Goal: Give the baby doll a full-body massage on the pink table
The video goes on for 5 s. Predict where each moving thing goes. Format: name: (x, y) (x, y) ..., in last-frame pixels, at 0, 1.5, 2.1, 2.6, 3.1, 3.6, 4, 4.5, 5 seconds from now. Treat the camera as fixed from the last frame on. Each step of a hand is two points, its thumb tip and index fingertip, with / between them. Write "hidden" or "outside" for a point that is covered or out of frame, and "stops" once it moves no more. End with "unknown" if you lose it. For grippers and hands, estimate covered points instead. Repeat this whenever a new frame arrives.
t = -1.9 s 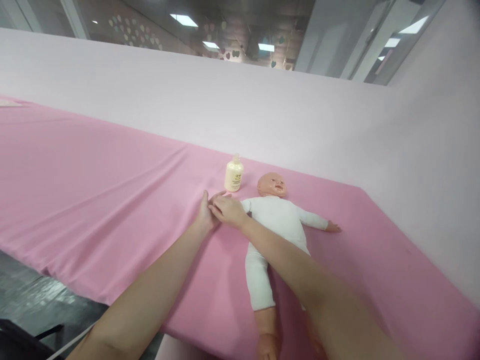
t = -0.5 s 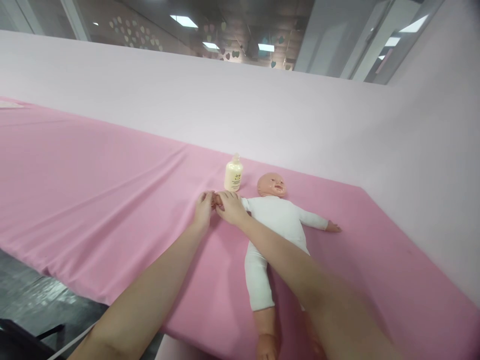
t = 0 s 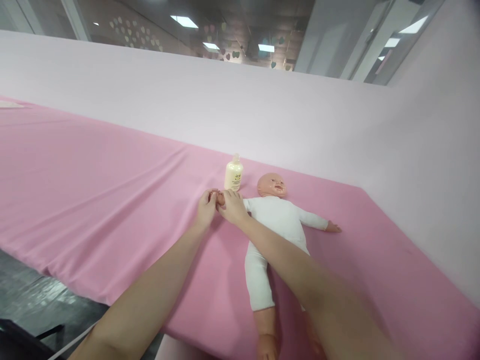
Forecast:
left hand: (217, 193)/(219, 191) (218, 192)/(218, 195) (220, 194)/(220, 196) (222, 194)/(221, 194) (222, 195)/(222, 198) (224, 197)/(223, 198) (227, 199)/(227, 193) stops

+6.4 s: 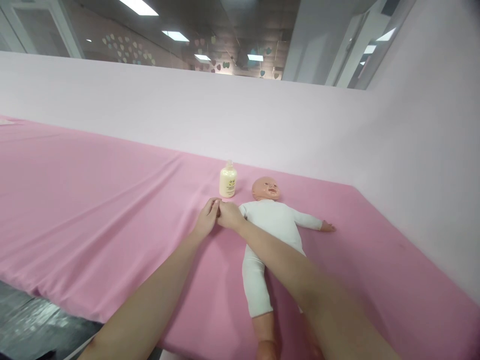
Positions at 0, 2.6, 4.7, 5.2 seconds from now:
left hand: (218, 201)/(222, 201) (234, 221)/(233, 227) (259, 242)/(262, 249) (261, 241)/(269, 247)
right hand: (216, 214)/(216, 208) (282, 255)/(273, 247) (306, 344)/(265, 282) (303, 341)/(274, 308)

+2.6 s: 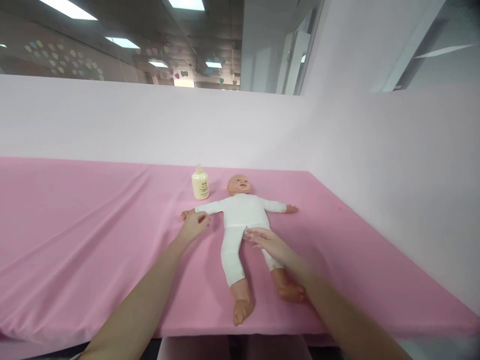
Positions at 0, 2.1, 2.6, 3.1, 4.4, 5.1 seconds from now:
left hand: (210, 217)/(211, 223) (233, 229)/(237, 235) (234, 227)/(242, 231) (237, 228)/(244, 227) (237, 228)/(244, 235) unknown
right hand: (250, 233)/(245, 230) (266, 284)/(239, 256) (264, 282)/(246, 271) (260, 265)/(246, 286) (259, 263)/(259, 293) (256, 263)/(256, 289)

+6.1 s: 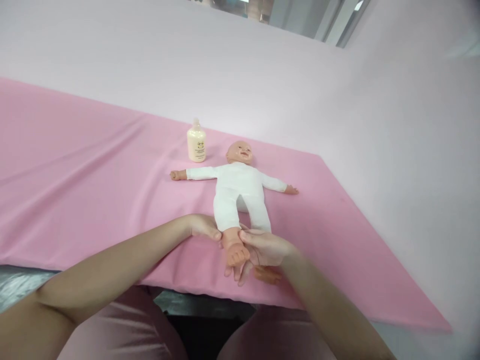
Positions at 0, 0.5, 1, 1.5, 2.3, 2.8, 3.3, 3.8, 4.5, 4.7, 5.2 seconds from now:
left hand: (220, 242)/(244, 240) (234, 251)/(255, 230) (238, 250)/(256, 233) (238, 248)/(255, 233) (237, 234)/(254, 231) (236, 224)/(253, 231) (231, 237)/(257, 224) (232, 250)/(255, 229) (237, 241)/(254, 218) stops
right hand: (241, 231)/(227, 248) (237, 269)/(222, 247) (238, 242)/(223, 241) (238, 260)/(225, 244) (240, 261)/(226, 243) (240, 237)/(232, 241) (242, 225)/(224, 229) (243, 219)/(229, 221) (241, 285)/(220, 229) (234, 270)/(219, 229) (232, 264)/(220, 233)

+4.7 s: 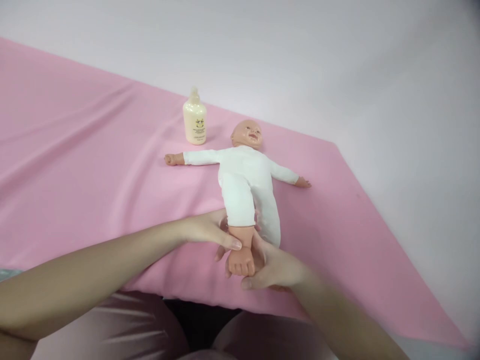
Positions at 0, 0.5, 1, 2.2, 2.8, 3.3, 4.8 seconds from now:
right hand: (237, 293)/(220, 233) (235, 284)/(221, 238) (244, 241)/(226, 227) (242, 242)/(227, 228) (242, 245)/(228, 232) stops

